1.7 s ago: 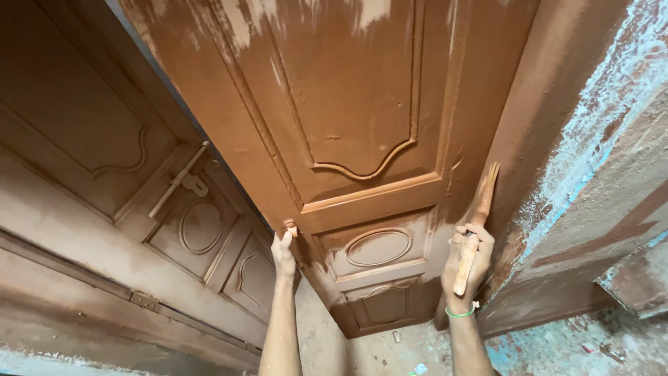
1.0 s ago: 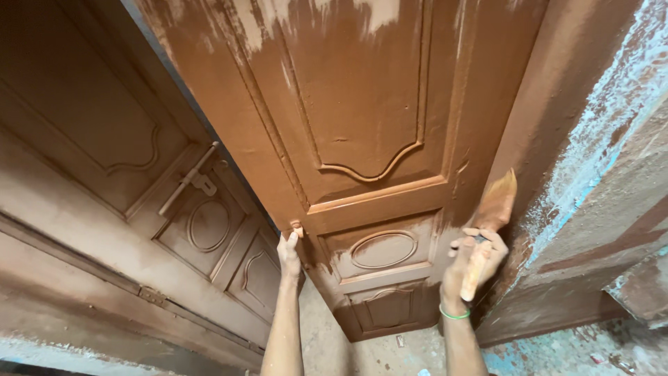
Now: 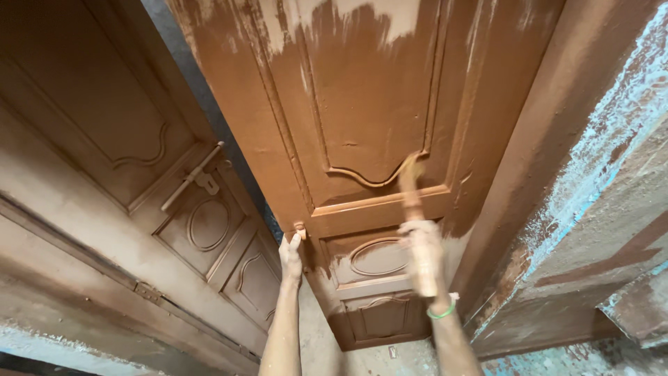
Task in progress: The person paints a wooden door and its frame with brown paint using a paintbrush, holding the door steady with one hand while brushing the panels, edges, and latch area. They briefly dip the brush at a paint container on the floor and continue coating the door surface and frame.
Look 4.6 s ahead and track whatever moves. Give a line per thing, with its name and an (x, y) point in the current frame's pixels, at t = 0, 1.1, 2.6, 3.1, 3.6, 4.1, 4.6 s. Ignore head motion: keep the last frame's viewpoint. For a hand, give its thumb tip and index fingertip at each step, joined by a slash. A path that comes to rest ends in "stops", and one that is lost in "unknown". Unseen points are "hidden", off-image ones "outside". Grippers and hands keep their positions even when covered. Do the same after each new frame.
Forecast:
wide wooden-handled paintbrush: (416, 221) (357, 245) (281, 246) (349, 219) (456, 223) (383, 273) (463, 232)
right hand: (409, 239)/(408, 231) (362, 256)/(354, 252) (283, 263)/(276, 257) (343, 233)/(339, 230) (445, 237)/(451, 228) (391, 285)/(386, 284) (458, 254)/(455, 242)

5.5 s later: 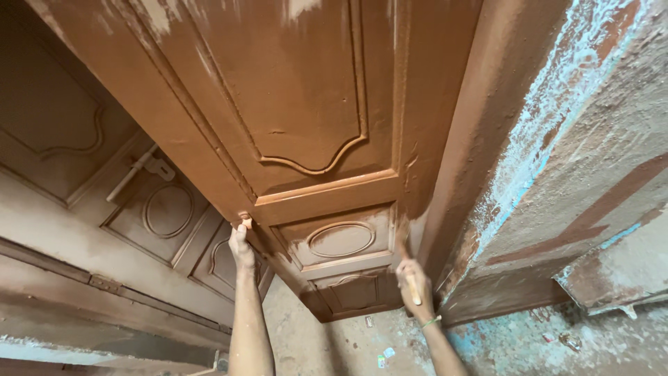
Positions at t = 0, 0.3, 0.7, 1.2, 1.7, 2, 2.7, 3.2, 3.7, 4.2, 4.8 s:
wide wooden-handled paintbrush: (408, 261) (421, 248) (421, 242) (429, 234) (406, 276) (418, 245) (403, 253) (364, 256) (412, 253) (298, 273) (321, 266)
right hand: (395, 264)/(398, 263) (411, 248)/(411, 246) (410, 243)/(412, 239) (414, 241)/(418, 238) (394, 262)/(394, 263) (408, 244)/(410, 238) (383, 262)/(399, 248) (368, 249)/(369, 244) (423, 244)/(420, 241) (309, 265)/(301, 261) (324, 261)/(317, 255)

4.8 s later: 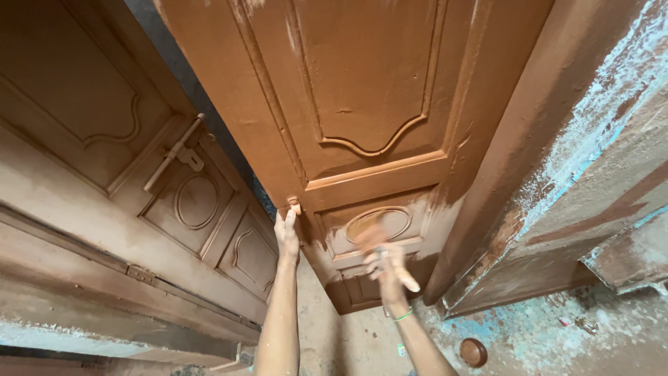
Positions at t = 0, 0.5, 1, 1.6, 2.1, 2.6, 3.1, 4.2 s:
wide wooden-handled paintbrush: (380, 247) (461, 242) (373, 251) (357, 263) (449, 237) (427, 241) (421, 242) (439, 233)
right hand: (384, 242)/(374, 236) (468, 233)/(468, 233) (376, 244)/(369, 237) (357, 269)/(348, 260) (436, 239)/(441, 230) (424, 254)/(422, 245) (418, 249)/(415, 243) (433, 243)/(432, 236)

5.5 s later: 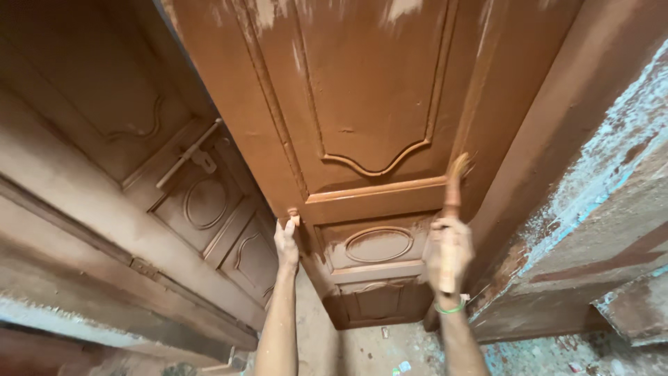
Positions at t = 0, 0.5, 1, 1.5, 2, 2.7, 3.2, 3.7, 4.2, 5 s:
wide wooden-handled paintbrush: (451, 219) (364, 235) (384, 233) (436, 226) (319, 250) (400, 198) (402, 200) (377, 207) (440, 182) (382, 173)
left hand: (290, 213)/(292, 199) (289, 213)/(292, 202) (288, 214)/(292, 206) (287, 215)/(290, 205) (286, 215)/(290, 204) (269, 169)/(261, 155) (277, 154)/(243, 136) (337, 192)/(311, 148) (344, 196)/(319, 150) (335, 216)/(308, 174)
right hand: (441, 232)/(437, 224) (361, 253)/(353, 252) (374, 243)/(373, 238) (426, 235)/(429, 230) (324, 266)/(320, 261) (390, 209)/(391, 201) (397, 215)/(393, 211) (372, 226)/(373, 212) (420, 207)/(424, 188) (370, 210)/(370, 190)

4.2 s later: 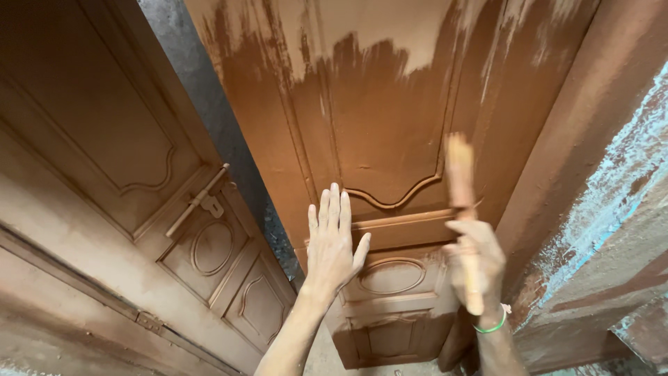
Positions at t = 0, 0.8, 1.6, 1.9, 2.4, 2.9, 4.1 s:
wide wooden-handled paintbrush: (466, 219) (410, 214) (337, 212) (322, 282) (372, 231) (419, 296) (540, 220)
left hand: (367, 236)/(341, 194) (357, 256)/(330, 216) (316, 264)/(288, 225) (302, 273)/(273, 232) (326, 270)/(297, 224) (375, 267)/(348, 220) (474, 259)/(449, 210)
right hand: (447, 244)/(451, 226) (401, 250)/(401, 231) (335, 249)/(328, 228) (318, 307)/(315, 291) (366, 263)/(364, 245) (416, 308)/(409, 291) (530, 251)/(529, 231)

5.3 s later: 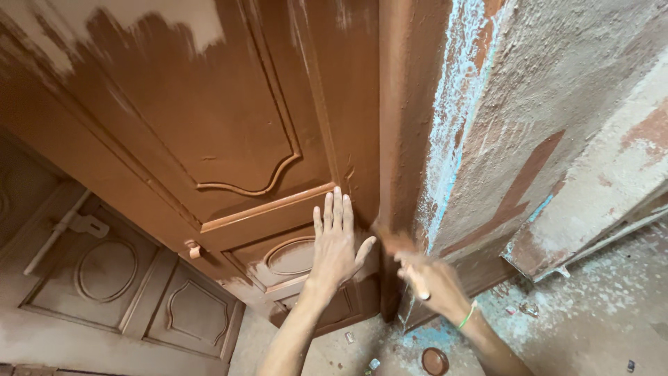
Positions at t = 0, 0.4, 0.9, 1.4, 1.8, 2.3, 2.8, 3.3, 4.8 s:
wide wooden-handled paintbrush: (403, 256) (413, 214) (382, 229) (356, 248) (354, 235) (304, 286) (180, 246) (115, 272) (159, 244)
dull brown door leaf with sliding bolt: (57, 245) (57, 245) (57, 245) (57, 245) (57, 245) (57, 245) (57, 245) (57, 245) (27, 239)
left hand: (373, 237)/(343, 196) (373, 240)/(342, 200) (350, 241)/(316, 204) (330, 251)/(293, 219) (311, 258)/(272, 228) (271, 263)/(227, 238) (188, 261)/(139, 240) (119, 256)/(78, 231) (114, 265)/(66, 250)
right hand: (400, 271)/(394, 252) (408, 242)/(406, 224) (390, 250)/(372, 230) (350, 271)/(348, 257) (343, 246)/(346, 242) (301, 304)/(300, 293) (182, 279)/(170, 263) (111, 298)/(105, 286) (153, 267)/(145, 258)

